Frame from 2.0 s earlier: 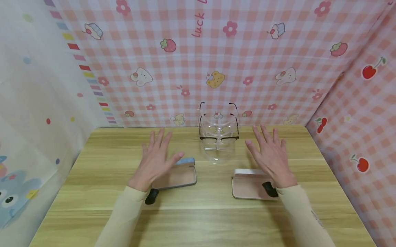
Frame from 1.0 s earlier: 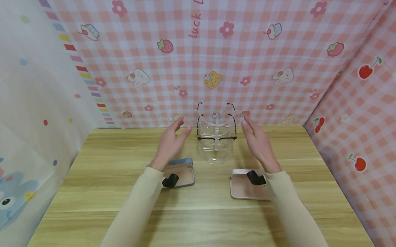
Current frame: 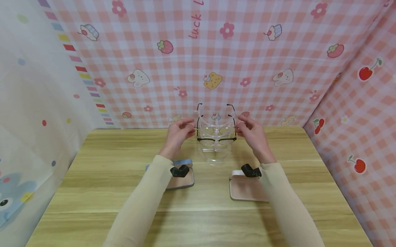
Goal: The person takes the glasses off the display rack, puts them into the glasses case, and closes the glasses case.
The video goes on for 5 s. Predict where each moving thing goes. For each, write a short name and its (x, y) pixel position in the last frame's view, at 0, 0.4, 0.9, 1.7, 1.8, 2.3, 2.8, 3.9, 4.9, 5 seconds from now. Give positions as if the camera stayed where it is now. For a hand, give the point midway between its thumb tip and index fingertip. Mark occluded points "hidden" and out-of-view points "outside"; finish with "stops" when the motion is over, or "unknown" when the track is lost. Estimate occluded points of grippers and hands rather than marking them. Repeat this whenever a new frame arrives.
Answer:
thin silver-framed glasses: (216, 128) (216, 128) (216, 128) (214, 140) (214, 141) (215, 148) (211, 152) (209, 155) (202, 160) (201, 161)
left hand: (194, 122) (196, 122) (195, 121) (191, 130) (191, 133) (190, 142) (187, 147) (188, 154) (184, 162) (184, 162)
right hand: (235, 119) (234, 119) (235, 119) (234, 127) (234, 129) (236, 138) (231, 149) (228, 155) (223, 157) (222, 157)

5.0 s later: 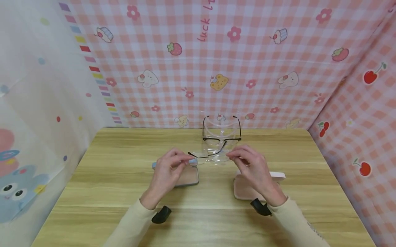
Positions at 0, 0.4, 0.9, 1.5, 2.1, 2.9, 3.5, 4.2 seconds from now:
thin silver-framed glasses: (207, 158) (205, 159) (200, 162) (187, 169) (177, 174) (176, 176) stops
left hand: (190, 160) (187, 161) (182, 163) (170, 171) (159, 172) (160, 171) (160, 173) (154, 171)
right hand: (228, 156) (225, 156) (218, 158) (204, 162) (195, 168) (193, 170) (193, 171) (197, 167)

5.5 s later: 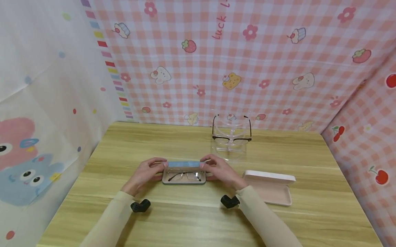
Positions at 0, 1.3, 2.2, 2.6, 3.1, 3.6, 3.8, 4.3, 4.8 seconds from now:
left hand: (168, 161) (167, 168) (174, 157) (188, 148) (198, 141) (201, 133) (203, 132) (208, 131) (211, 132)
right hand: (199, 162) (199, 172) (211, 166) (230, 162) (250, 148) (257, 135) (256, 133) (254, 131) (251, 133)

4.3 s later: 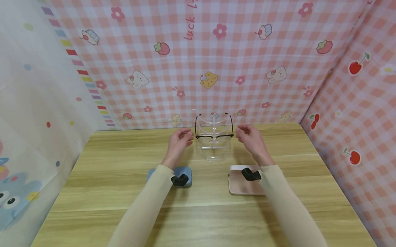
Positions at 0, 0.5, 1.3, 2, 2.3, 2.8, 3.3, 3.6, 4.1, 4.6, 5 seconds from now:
black half-rim glasses: (214, 137) (214, 137) (215, 137) (214, 139) (215, 142) (215, 147) (216, 154) (216, 159) (216, 164) (215, 165) (212, 164)
left hand: (190, 131) (194, 132) (195, 131) (196, 132) (195, 135) (195, 141) (196, 148) (196, 152) (195, 156) (193, 157) (190, 159)
right hand: (235, 127) (232, 130) (230, 129) (232, 130) (232, 132) (233, 137) (233, 142) (233, 147) (234, 152) stops

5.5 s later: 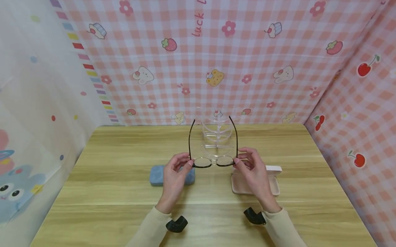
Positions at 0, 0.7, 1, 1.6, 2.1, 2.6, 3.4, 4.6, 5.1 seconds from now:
left hand: (191, 157) (189, 157) (188, 157) (188, 156) (188, 156) (189, 157) (192, 161) (194, 161) (199, 163)
right hand: (234, 154) (229, 157) (228, 157) (227, 158) (227, 160) (226, 160) (226, 160) (228, 158) (236, 158)

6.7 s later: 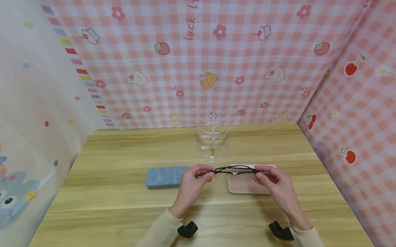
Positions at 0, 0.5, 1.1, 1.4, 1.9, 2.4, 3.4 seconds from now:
black half-rim glasses: (235, 172) (243, 176) (248, 179) (250, 180) stops
left hand: (213, 170) (220, 173) (226, 174) (228, 174) (230, 175) (230, 176) (225, 173)
right hand: (252, 169) (259, 172) (264, 175) (266, 176) (267, 176) (266, 177) (272, 174)

